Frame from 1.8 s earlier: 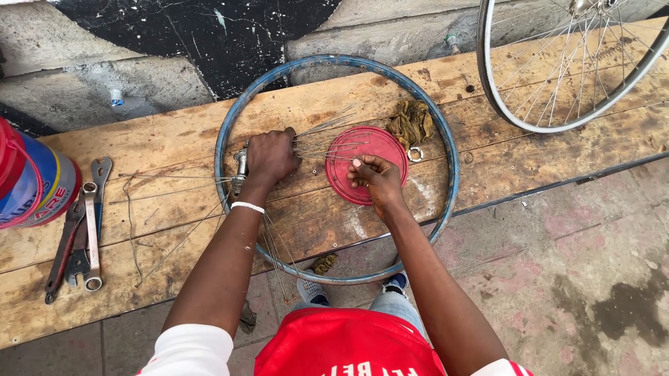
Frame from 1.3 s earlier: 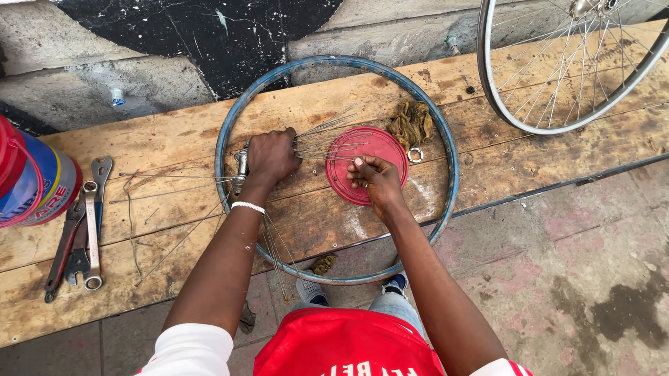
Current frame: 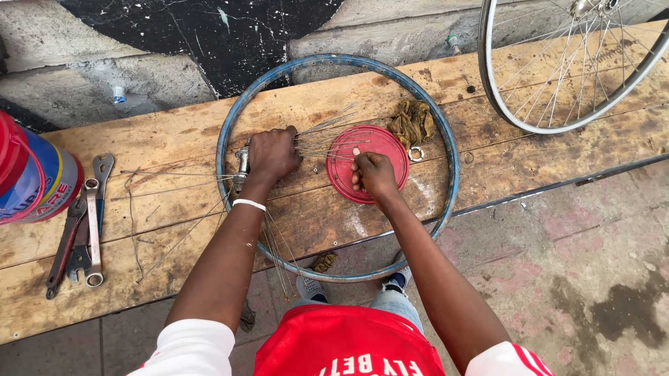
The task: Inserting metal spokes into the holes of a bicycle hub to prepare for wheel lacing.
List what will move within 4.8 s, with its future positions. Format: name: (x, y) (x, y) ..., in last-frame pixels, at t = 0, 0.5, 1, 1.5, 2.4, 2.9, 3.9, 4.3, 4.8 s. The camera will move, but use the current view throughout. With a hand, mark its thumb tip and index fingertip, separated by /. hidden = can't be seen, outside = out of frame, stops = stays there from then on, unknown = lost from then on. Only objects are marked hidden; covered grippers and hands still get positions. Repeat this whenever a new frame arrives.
right hand: (356, 150)/(353, 168) (359, 149)/(354, 172) (356, 150)/(354, 164) (356, 153)/(353, 167) (344, 182)/(335, 176) (359, 174)/(359, 171) (356, 152)/(353, 166) (402, 117)/(398, 110) (368, 108)/(365, 104)

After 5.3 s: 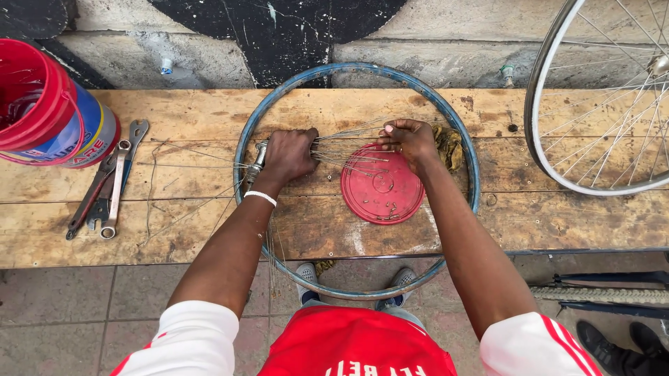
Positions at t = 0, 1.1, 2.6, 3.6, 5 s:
left hand: (305, 157)/(311, 144) (307, 161)/(312, 146) (315, 182)/(317, 162) (311, 184)/(316, 165) (309, 185)/(312, 170)
right hand: (388, 127)/(387, 126) (388, 123)/(388, 135) (396, 151)/(393, 176) (396, 209)/(396, 206) (404, 172)/(401, 167)

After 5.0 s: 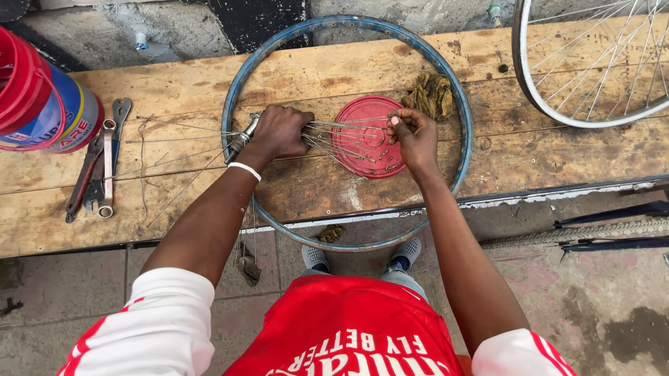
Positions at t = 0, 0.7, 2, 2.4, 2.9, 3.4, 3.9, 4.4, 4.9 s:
right hand: (394, 119)/(390, 114) (394, 121)/(390, 118) (395, 106)/(387, 128) (391, 116)/(388, 135) (388, 115)/(387, 131) (391, 116)/(389, 125) stops

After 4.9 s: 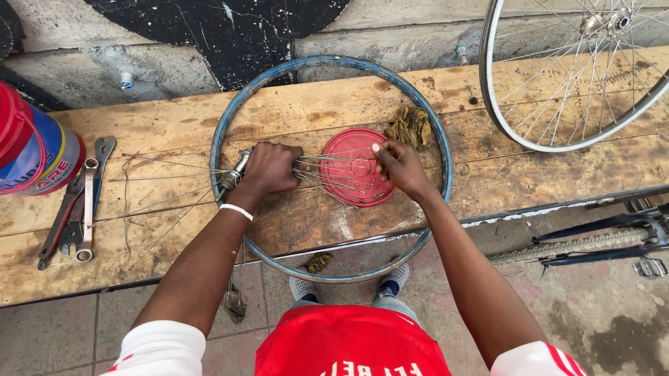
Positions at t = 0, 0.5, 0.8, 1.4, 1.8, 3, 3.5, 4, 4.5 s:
right hand: (376, 147)/(374, 158) (374, 150)/(380, 162) (376, 149)/(371, 152) (391, 149)/(385, 165) (370, 174)/(365, 172) (364, 147)/(368, 142) (369, 153)/(371, 146) stops

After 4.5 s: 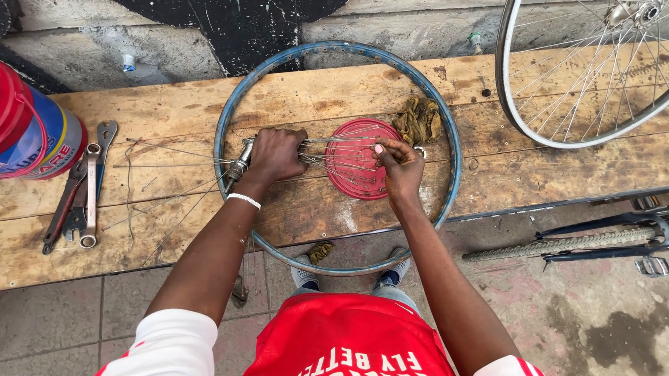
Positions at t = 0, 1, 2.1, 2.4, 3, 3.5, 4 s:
right hand: (376, 147)/(379, 140) (373, 150)/(377, 142) (375, 148)/(376, 141) (374, 148)/(377, 141) (376, 142)/(373, 151) (374, 134)/(372, 154) (374, 140)/(373, 154)

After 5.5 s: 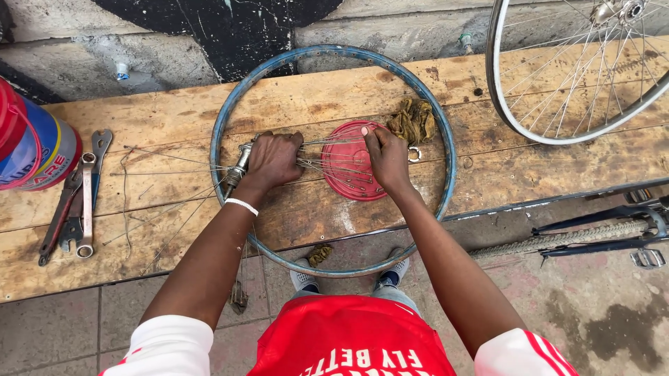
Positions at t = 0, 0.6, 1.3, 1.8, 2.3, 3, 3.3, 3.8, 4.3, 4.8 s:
right hand: (366, 132)/(368, 150) (367, 129)/(364, 151) (384, 161)/(385, 160) (379, 183)/(379, 177) (374, 173)/(372, 166) (377, 140)/(375, 136) (377, 140)/(378, 138) (369, 147)/(366, 142) (361, 156)/(360, 148) (359, 157)/(359, 147)

